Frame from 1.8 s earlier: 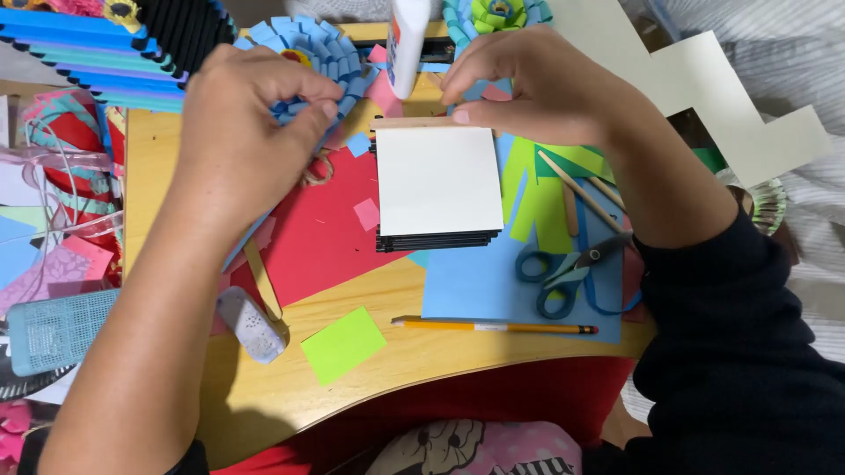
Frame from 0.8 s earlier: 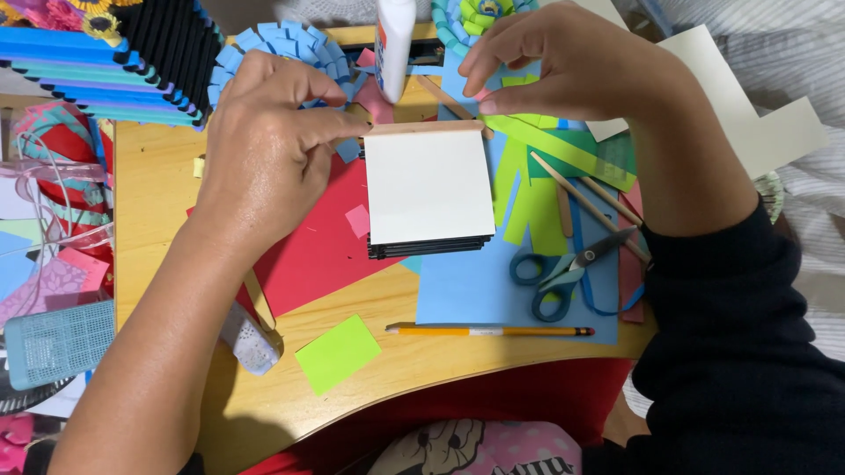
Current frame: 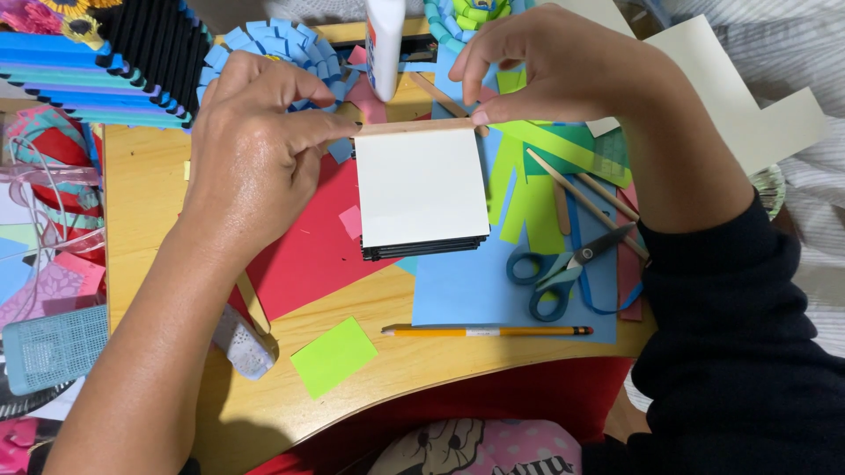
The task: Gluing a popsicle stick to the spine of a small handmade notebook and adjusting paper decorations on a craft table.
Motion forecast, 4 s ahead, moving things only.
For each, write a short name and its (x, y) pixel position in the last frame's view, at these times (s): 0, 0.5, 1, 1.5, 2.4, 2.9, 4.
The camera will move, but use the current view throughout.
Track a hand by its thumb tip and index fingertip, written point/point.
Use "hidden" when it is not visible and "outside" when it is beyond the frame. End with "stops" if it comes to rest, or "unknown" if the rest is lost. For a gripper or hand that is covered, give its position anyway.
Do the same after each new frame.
left hand: (304, 116)/(360, 117) (304, 120)/(359, 120) (300, 123)/(358, 121) (301, 120)/(358, 117) (304, 120)/(358, 120) (301, 123)/(356, 120) (295, 103)/(328, 91)
right hand: (482, 114)/(478, 106) (481, 116)/(475, 106) (479, 118)/(472, 104) (480, 120)/(471, 102) (479, 120)/(469, 103) (478, 119)/(467, 100) outside

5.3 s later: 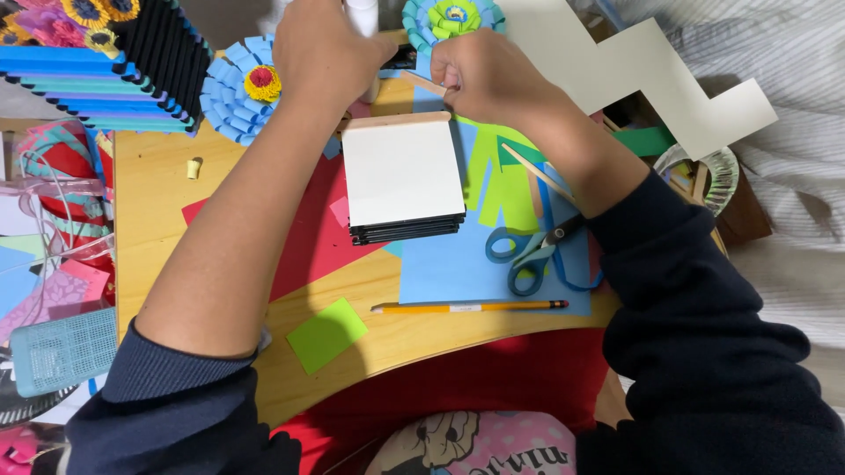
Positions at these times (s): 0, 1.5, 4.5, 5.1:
wooden popsicle stick: (436, 88) (464, 26) (442, 31) (444, 25)
right hand: (454, 94)/(442, 86) (461, 1)/(460, 30) (449, 21)/(423, 8) (449, 12)/(445, 25)

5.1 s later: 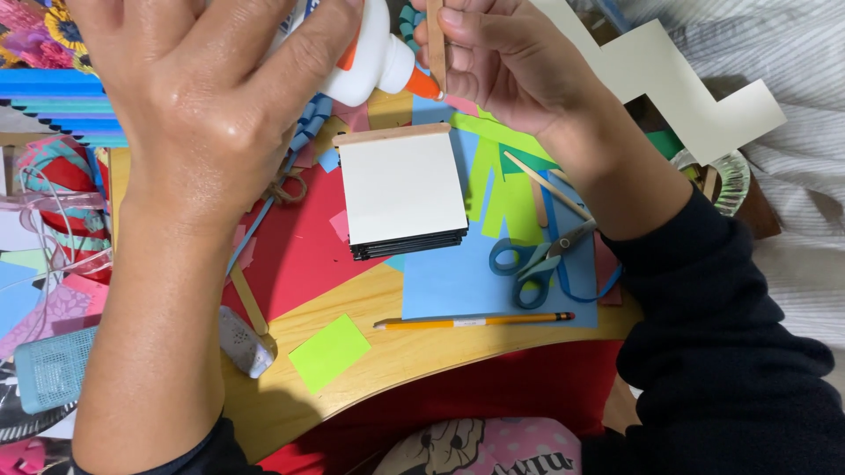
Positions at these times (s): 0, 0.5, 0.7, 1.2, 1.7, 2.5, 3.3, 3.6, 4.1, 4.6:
white glue bottle with orange tip: (354, 53) (291, 34) (271, 29) (338, 62) (351, 68) (349, 82) stops
wooden popsicle stick: (436, 37) (444, 35) (450, 34) (460, 48) (434, 99) (402, 187) (401, 214) (401, 215) (401, 215) (411, 219)
right hand: (441, 22)/(438, 35) (453, 22)/(437, 20) (457, 17)/(442, 27) (459, 38)/(457, 58) (454, 120)/(437, 86) (419, 193)/(397, 172) (422, 217)/(414, 206) (419, 218)/(419, 210) (415, 219)/(413, 210) (426, 177)/(419, 176)

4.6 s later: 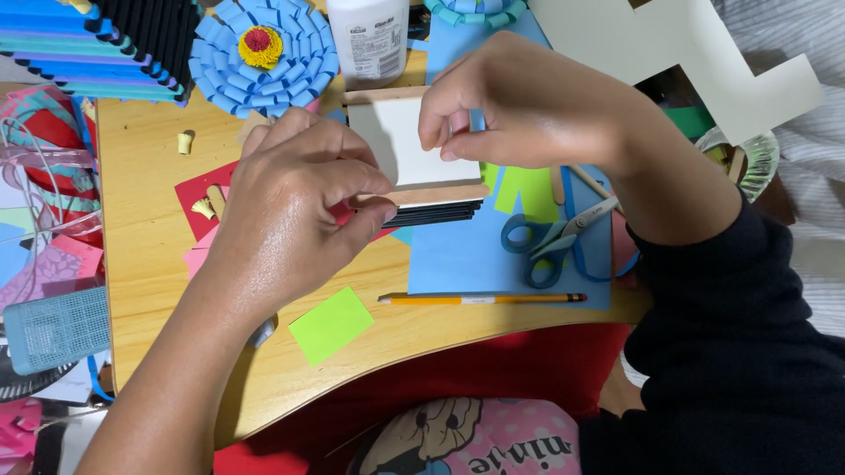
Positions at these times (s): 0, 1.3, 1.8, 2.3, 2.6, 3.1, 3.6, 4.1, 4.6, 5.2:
left hand: (392, 210)/(386, 196) (342, 168)/(339, 165) (357, 185)/(338, 199) (359, 186)/(327, 192) (397, 197)/(392, 189) (416, 194)/(410, 203) (415, 205)/(415, 212) (417, 214)/(416, 207) stops
right hand: (444, 151)/(436, 149) (458, 150)/(451, 159) (486, 181)/(541, 146) (475, 144)/(517, 124) (470, 77)/(446, 70) (456, 65)/(421, 65) (472, 60)/(422, 90) stops

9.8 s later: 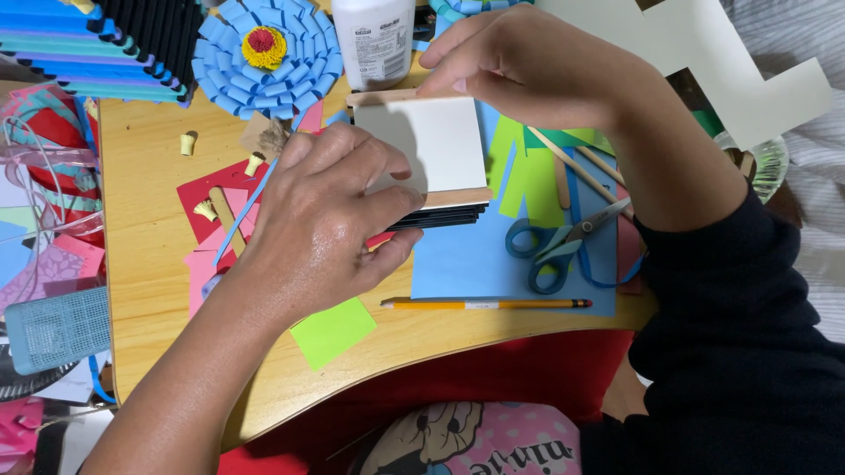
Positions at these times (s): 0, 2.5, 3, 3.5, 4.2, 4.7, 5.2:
left hand: (417, 224)/(413, 202) (247, 188)/(209, 194) (227, 189)/(226, 187) (238, 193)/(213, 207) (233, 187)/(229, 178) (247, 174)/(238, 157) (215, 162)/(214, 167)

